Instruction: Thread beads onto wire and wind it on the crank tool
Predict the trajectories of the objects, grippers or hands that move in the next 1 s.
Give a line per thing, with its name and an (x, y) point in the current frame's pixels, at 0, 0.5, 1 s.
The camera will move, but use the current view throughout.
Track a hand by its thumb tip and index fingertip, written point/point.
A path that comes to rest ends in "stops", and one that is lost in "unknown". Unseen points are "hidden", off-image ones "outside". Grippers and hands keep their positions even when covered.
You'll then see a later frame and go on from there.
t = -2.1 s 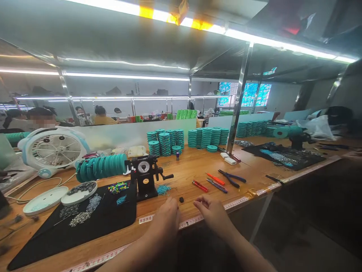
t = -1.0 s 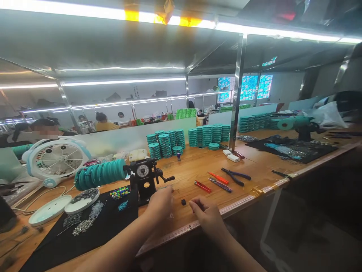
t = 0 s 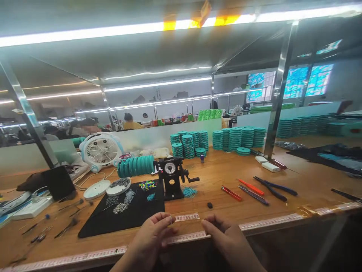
left hand: (174, 216)/(170, 218) (167, 241)/(160, 237) outside
right hand: (202, 218)/(205, 229) (165, 241)/(168, 252) (164, 262)/outside

